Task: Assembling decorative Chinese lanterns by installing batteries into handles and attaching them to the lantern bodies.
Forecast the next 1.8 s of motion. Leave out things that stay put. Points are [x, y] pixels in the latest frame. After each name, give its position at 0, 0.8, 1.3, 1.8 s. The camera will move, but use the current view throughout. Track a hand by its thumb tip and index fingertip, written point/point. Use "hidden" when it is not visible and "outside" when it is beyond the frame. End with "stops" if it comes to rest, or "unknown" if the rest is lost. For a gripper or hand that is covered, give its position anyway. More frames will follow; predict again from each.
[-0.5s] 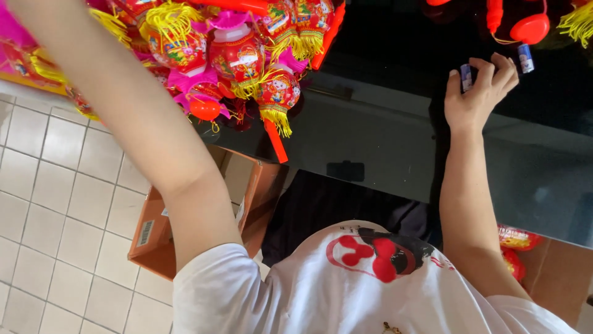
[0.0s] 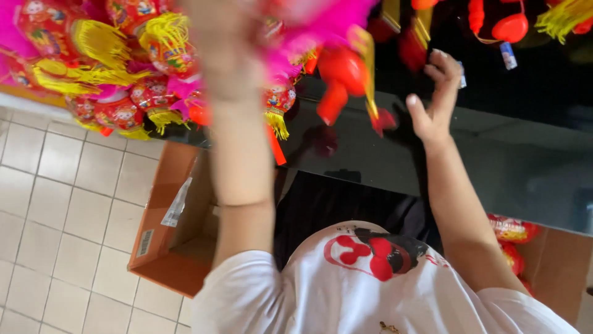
red lantern with pink canopy and red handle: [301, 28] [410, 70] [444, 82] [437, 85]
left hand: outside [368, 83]/[383, 70] [362, 99]/[352, 78] [407, 110]/[406, 107]
right hand: [413, 99]/[439, 56] [442, 90]/[462, 68] [463, 75]/[497, 56] [467, 77]/[486, 57]

